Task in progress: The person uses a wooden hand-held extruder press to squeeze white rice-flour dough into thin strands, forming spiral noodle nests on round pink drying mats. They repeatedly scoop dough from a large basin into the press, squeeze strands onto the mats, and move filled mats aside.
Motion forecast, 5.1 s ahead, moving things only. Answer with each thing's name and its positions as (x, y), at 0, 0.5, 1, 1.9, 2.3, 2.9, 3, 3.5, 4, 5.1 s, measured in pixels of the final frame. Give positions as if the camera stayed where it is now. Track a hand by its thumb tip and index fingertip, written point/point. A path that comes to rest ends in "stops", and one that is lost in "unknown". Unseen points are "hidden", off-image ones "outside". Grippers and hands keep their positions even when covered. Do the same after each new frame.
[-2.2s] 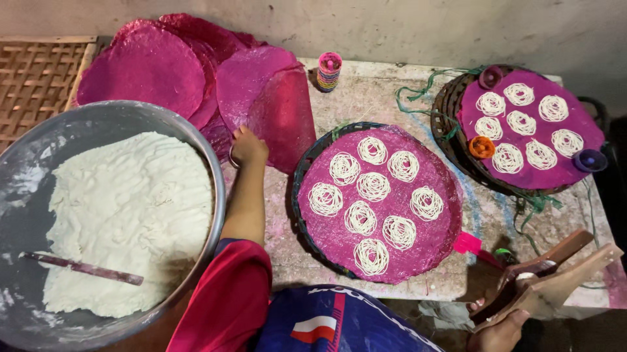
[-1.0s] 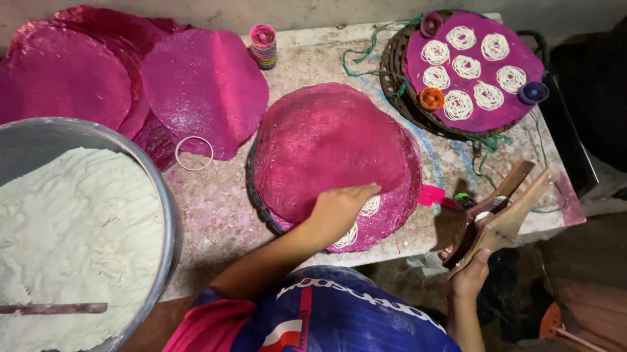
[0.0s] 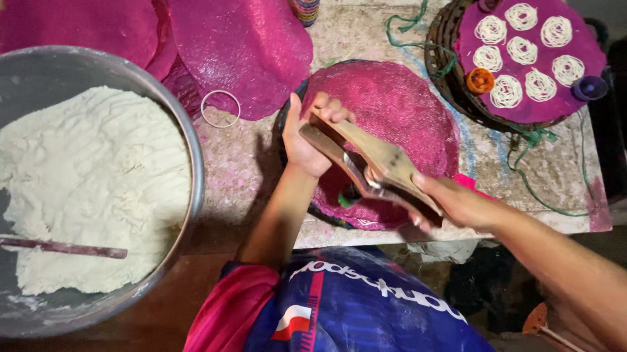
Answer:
wooden extruder press: (380, 171) (365, 153) (368, 146) (363, 137) (330, 110) (338, 115) (345, 102) (355, 89) (357, 90) (418, 107)
left hand: (289, 92)/(321, 101) (277, 95)/(299, 111) (273, 90)/(299, 104) (285, 113)/(306, 101) (241, 61)/(265, 79) (254, 69)/(276, 83) (262, 62)/(283, 75) (306, 77)/(334, 93) (298, 16)/(307, 49) (406, 150)/(413, 107)
right hand: (418, 176)/(409, 213) (399, 160)/(404, 180) (398, 155)/(406, 174) (399, 150)/(393, 170) (362, 118)/(370, 136) (369, 114)/(379, 137) (376, 105)/(391, 128) (389, 99)/(391, 124) (387, 97)/(397, 129) (434, 132)/(406, 173)

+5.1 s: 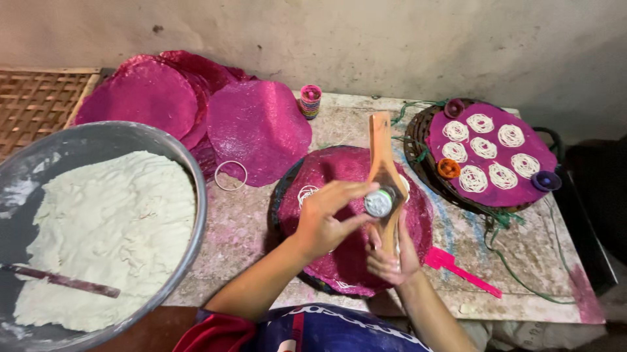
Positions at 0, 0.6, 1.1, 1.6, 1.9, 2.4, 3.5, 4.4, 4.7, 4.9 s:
wooden extruder press: (385, 188) (407, 203) (412, 202) (408, 193) (326, 225) (163, 322) (150, 242) (162, 242) (155, 243) (118, 248)
left hand: (371, 219)/(371, 185) (404, 249)/(397, 233) (408, 252)/(394, 232) (316, 210)/(323, 201) (298, 270)/(291, 221) (152, 323)/(180, 287) (147, 274)/(168, 260) (154, 271)/(170, 269) (151, 272)/(167, 267) (110, 277)/(127, 268)
right hand: (406, 211)/(382, 244) (420, 230)/(399, 268) (426, 228)/(403, 267) (427, 217)/(405, 253) (362, 253)/(354, 261) (190, 309)/(211, 281) (171, 235)/(125, 246) (194, 226)/(141, 231) (243, 186)/(221, 169) (317, 201)/(325, 177)

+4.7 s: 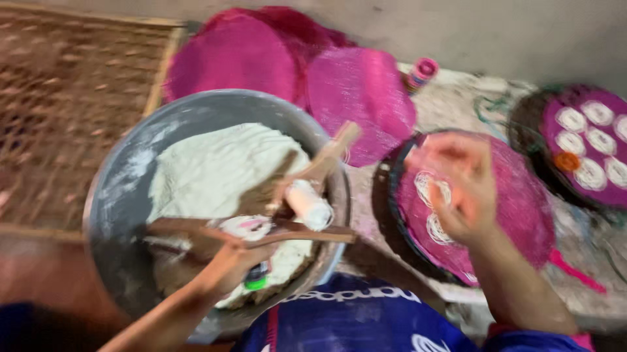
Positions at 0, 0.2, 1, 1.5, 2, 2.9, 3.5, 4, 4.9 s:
wooden extruder press: (269, 220) (237, 223) (206, 214) (198, 218) (194, 210) (160, 203) (178, 190) (113, 205) (188, 210)
flat dark dough stick: (180, 249) (180, 249) (180, 249) (180, 249) (180, 249) (253, 146) (220, 168) (189, 213) (260, 199)
white spiral noodle nest: (431, 189) (431, 189) (433, 189) (419, 160) (190, 214) hidden hidden hidden hidden
left hand: (271, 250)/(280, 245) (234, 253)/(245, 244) (215, 244)/(223, 236) (228, 239)/(226, 225) (223, 220)/(190, 184) (171, 248)/(180, 233) (205, 222)/(200, 203) (149, 198)/(65, 189) (213, 226)/(169, 184)
right hand: (427, 177)/(419, 158) (437, 188)/(447, 163) (430, 190)/(435, 180) (419, 167)/(416, 152) (220, 235)/(204, 224) (315, 154)/(293, 136) (279, 186)/(258, 168) (228, 211)/(209, 207) (292, 194)/(275, 182)

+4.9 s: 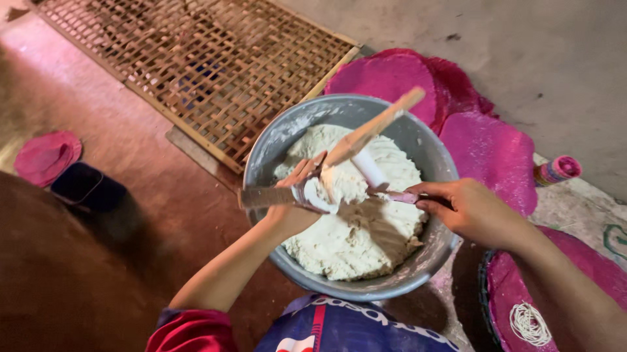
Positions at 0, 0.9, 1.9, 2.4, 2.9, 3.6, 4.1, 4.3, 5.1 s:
wooden extruder press: (323, 179) (309, 146) (306, 180) (311, 182) (298, 165) (323, 180) (299, 154) (297, 152) (442, 236)
flat dark dough stick: (394, 197) (371, 201) (362, 198) (358, 197) (370, 182) (341, 196) (340, 198) (361, 191) (307, 226)
left hand: (334, 201)/(321, 154) (316, 168)/(307, 136) (320, 198)/(322, 183) (316, 198)/(308, 156) (311, 183)/(303, 151) (332, 202)/(328, 171) (306, 164)/(302, 139) (315, 173)/(304, 151) (409, 274)/(430, 254)
right hand: (419, 207)/(406, 192) (385, 220)/(376, 196) (414, 213)/(403, 204) (421, 218)/(409, 206) (426, 211)/(412, 199) (372, 210)/(367, 198) (352, 213)/(346, 190) (370, 207)/(360, 186) (536, 220)/(481, 164)

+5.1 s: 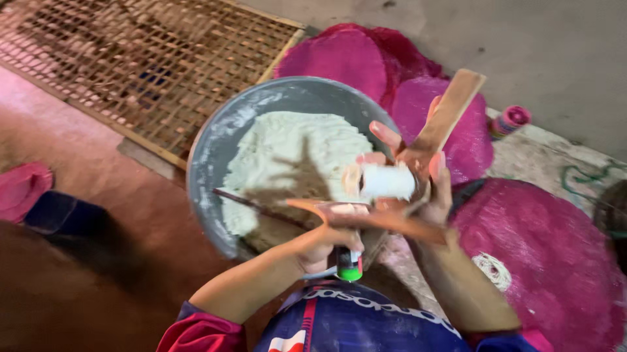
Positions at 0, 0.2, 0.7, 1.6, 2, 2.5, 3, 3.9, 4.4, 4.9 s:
wooden extruder press: (377, 200) (444, 248) (558, 299) (541, 234) (541, 231) (543, 225) (531, 222) (539, 203) (542, 203) (552, 202)
left hand: (355, 243)/(375, 220) (413, 272)/(413, 249) (557, 326)/(560, 307) (479, 156)/(500, 155) (479, 156)/(501, 160) (490, 151)/(508, 153) (474, 194)/(472, 207) (489, 132)/(501, 142) (491, 130)/(504, 139) (513, 164)/(518, 175)
right hand: (448, 168)/(406, 123) (530, 267)/(549, 189) outside/(593, 275) (582, 268)/(550, 300) (577, 260)/(562, 298) (580, 254)/(565, 282) (568, 255)/(548, 269) (572, 230)/(555, 259) (574, 227)/(563, 259) (590, 225)/(576, 254)

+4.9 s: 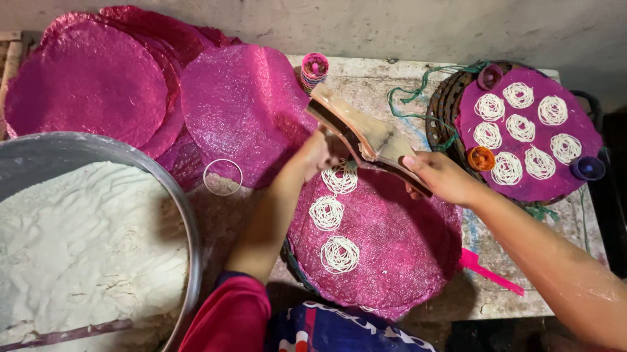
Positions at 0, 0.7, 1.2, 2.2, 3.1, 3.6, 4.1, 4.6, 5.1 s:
wooden extruder press: (374, 145) (391, 210) (403, 204) (406, 183) (404, 254) (401, 251) (420, 241) (447, 233) (475, 265)
left hand: (330, 117)/(345, 122) (312, 132)/(344, 138) (328, 136)/(345, 152) (369, 151)/(393, 180) (340, 178)/(353, 199) (338, 177)/(351, 196) (357, 184)/(387, 193) (371, 239)/(378, 216) (375, 251)/(390, 229)
right hand: (406, 158)/(409, 185) (435, 213)/(419, 243) (434, 217)/(439, 243) (436, 205)/(440, 222) (436, 278)/(432, 287) (434, 275)/(427, 283) (454, 272)/(444, 276) (472, 270)/(459, 283) (496, 296)/(449, 310)

